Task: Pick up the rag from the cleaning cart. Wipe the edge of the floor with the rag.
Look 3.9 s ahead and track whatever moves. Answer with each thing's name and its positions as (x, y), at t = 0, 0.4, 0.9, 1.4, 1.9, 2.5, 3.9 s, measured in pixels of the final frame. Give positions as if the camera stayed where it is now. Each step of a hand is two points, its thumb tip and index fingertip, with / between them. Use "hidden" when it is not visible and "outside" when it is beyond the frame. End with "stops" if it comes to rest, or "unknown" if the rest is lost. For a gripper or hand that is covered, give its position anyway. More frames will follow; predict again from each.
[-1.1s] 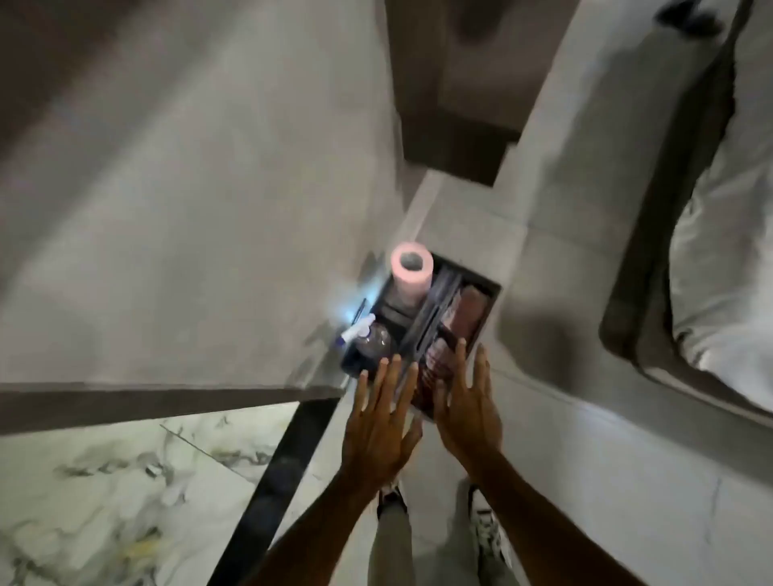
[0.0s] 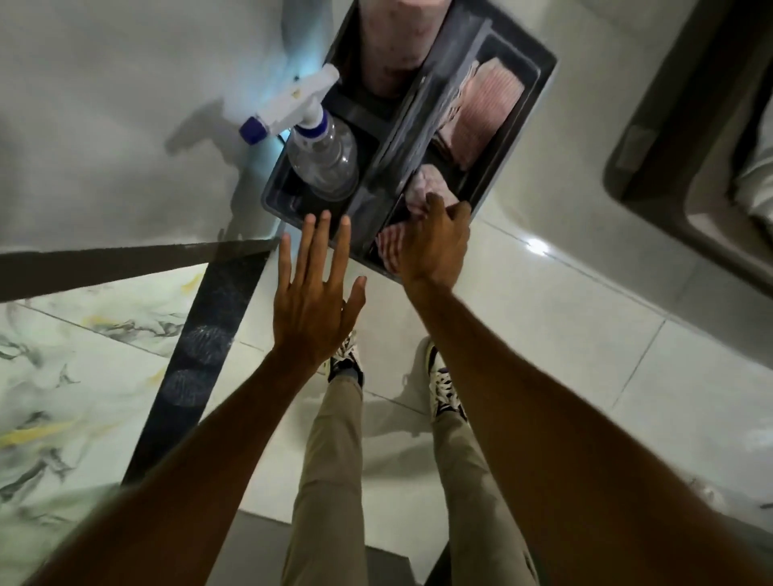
red and white checkered rag: (418, 208) (367, 340) (174, 469) (230, 336) (204, 325) (230, 318) (185, 372)
left hand: (363, 271)/(337, 220) (317, 416)/(250, 375) (218, 550)/(169, 532) (261, 397)/(236, 391) (259, 368)/(233, 361) (258, 369)/(232, 362) (251, 396)/(225, 393)
right hand: (401, 222)/(431, 192) (376, 366)/(381, 308) (185, 474)/(181, 440) (225, 337)/(225, 321) (221, 335)/(205, 317) (249, 329)/(230, 316) (205, 378)/(183, 368)

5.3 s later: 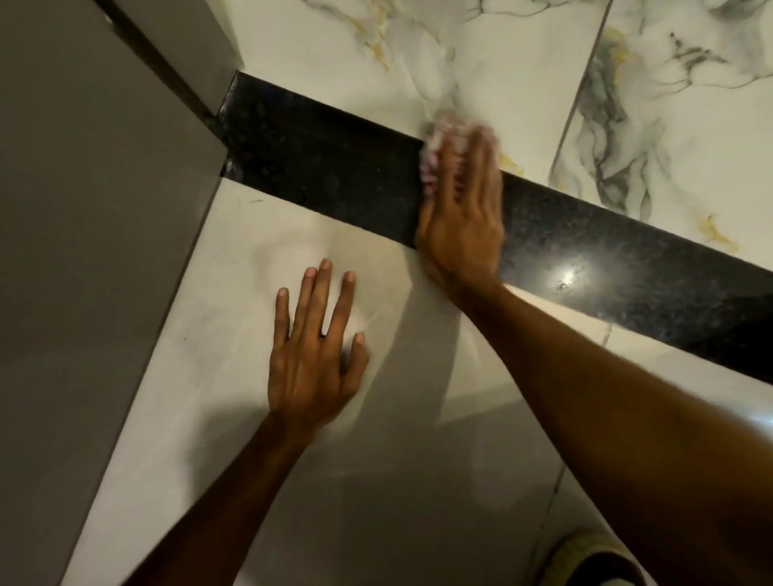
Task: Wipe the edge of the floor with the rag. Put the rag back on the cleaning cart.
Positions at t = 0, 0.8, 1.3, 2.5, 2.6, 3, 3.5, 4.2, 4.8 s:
red and white checkered rag: (449, 151) (397, 204) (430, 224) outside outside outside outside hidden hidden
left hand: (360, 328)/(343, 272) (340, 319)/(312, 268) (352, 320)/(321, 270) (566, 374)/(570, 316) stops
right hand: (428, 185)/(458, 133) (400, 253)/(394, 200) (428, 270)/(433, 218) outside (748, 283)/outside outside (743, 287)/outside unknown

